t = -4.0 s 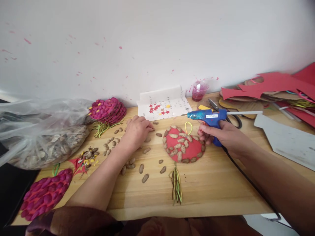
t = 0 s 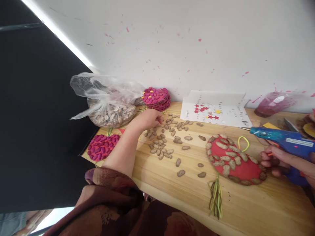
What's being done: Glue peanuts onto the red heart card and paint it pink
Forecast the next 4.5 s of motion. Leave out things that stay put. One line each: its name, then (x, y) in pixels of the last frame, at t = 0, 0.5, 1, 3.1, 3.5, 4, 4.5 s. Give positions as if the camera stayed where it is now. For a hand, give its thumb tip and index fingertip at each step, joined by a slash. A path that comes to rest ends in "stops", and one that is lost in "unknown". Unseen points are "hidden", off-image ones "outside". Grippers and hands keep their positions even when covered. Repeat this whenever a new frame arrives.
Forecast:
pile of loose peanuts: (165, 136) (165, 136) (166, 138) (174, 130) (177, 131) (180, 133) (177, 133)
left hand: (156, 124)/(160, 125) (153, 129)/(152, 127) (160, 136)/(155, 119) (163, 118)/(161, 112) (175, 120)/(174, 111) (179, 126)/(180, 117) (184, 115)/(192, 115)

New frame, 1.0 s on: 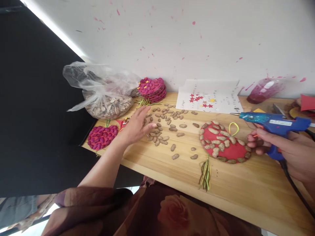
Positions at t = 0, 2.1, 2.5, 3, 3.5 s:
pile of loose peanuts: (162, 126) (170, 119) (172, 120) (176, 121) (173, 122)
left hand: (156, 124)/(151, 108) (159, 107)/(158, 102) (170, 108)/(170, 101) (175, 114)/(175, 106) (179, 104)/(187, 103)

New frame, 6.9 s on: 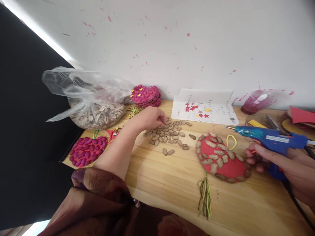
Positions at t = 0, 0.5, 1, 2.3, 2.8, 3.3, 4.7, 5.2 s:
left hand: (159, 124)/(163, 125) (163, 124)/(169, 126) (173, 132)/(174, 134) (176, 140)/(177, 143) (199, 143)/(198, 145) (208, 149)/(205, 150) (161, 124)/(165, 126) (161, 123)/(162, 126)

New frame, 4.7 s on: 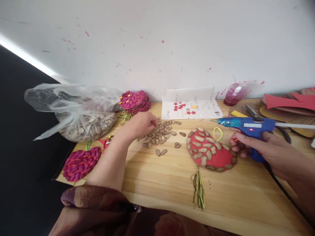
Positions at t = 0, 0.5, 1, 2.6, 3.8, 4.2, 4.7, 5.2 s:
single peanut shell: hidden hidden hidden (162, 126) (214, 158) (223, 160) (226, 155) (226, 155)
left hand: (151, 126)/(156, 128) (152, 125)/(153, 127) (154, 132)/(158, 134) (158, 128)/(161, 130) (209, 157)/(209, 160) (218, 158)/(215, 161) (217, 150)/(213, 155) (195, 140)/(193, 144)

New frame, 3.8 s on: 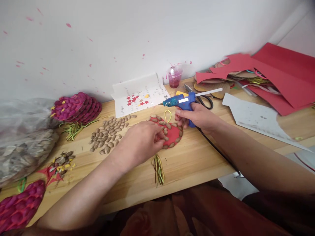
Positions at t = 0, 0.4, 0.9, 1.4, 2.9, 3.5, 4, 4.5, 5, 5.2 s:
single peanut shell: (165, 138) (172, 137) (174, 131) stops
left hand: (159, 139)/(161, 141) (168, 137)/(167, 140) (163, 131)/(163, 136) (144, 129)/(145, 133) (171, 131)/(171, 134) (164, 129)/(168, 128) (163, 129)/(166, 130) (116, 120)/(109, 131) (92, 121)/(97, 121) (94, 122)/(96, 127)

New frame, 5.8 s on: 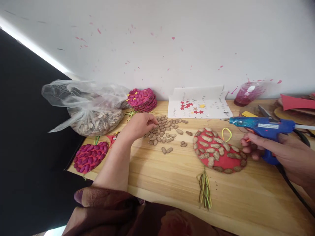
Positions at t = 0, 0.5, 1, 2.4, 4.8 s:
left hand: (154, 125)/(157, 125) (163, 124)/(165, 126) (166, 125)/(166, 127) (155, 117)/(156, 119) (152, 125)/(157, 126)

